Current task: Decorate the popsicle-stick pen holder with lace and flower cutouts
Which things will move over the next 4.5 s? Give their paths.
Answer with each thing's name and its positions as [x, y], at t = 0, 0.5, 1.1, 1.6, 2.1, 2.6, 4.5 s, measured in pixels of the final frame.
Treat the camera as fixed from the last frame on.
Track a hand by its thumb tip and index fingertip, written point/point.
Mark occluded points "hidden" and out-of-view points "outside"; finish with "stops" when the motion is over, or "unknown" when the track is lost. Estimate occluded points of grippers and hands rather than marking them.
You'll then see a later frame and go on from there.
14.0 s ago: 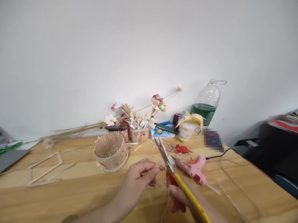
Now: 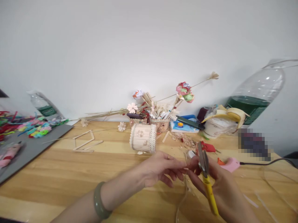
scissors with red and yellow handles: [205, 175] [212, 165] [214, 159] [210, 159] [182, 164] [184, 158] [203, 160]
small wooden petal cutout: [186, 168] [186, 167] [189, 174] [186, 176] [168, 157] [169, 159] [181, 167]
left hand: [190, 165]/[186, 173] [189, 167]/[185, 169] [190, 176]/[186, 177] [189, 179]/[183, 176] [169, 158]/[168, 159] [171, 160]/[169, 161] [183, 168]/[181, 168]
right hand: [187, 170]/[190, 170] [186, 167]/[189, 168] [189, 173]/[191, 176] [187, 174]/[193, 175] [175, 179]/[179, 178] [177, 171]/[182, 172] [181, 168]/[186, 167]

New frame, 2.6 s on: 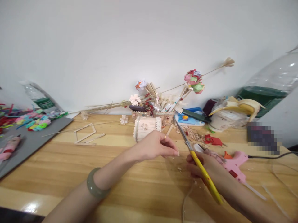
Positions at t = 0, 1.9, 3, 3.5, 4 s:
scissors with red and yellow handles: [192, 152] [219, 156] hidden [202, 172] [203, 173]
small wooden petal cutout: [178, 154] [193, 163] [183, 143] stops
left hand: [181, 155]/[178, 156] [195, 164]/[192, 164] [185, 143]/[181, 143] stops
right hand: [185, 165]/[190, 166] [193, 164]/[198, 163] unknown

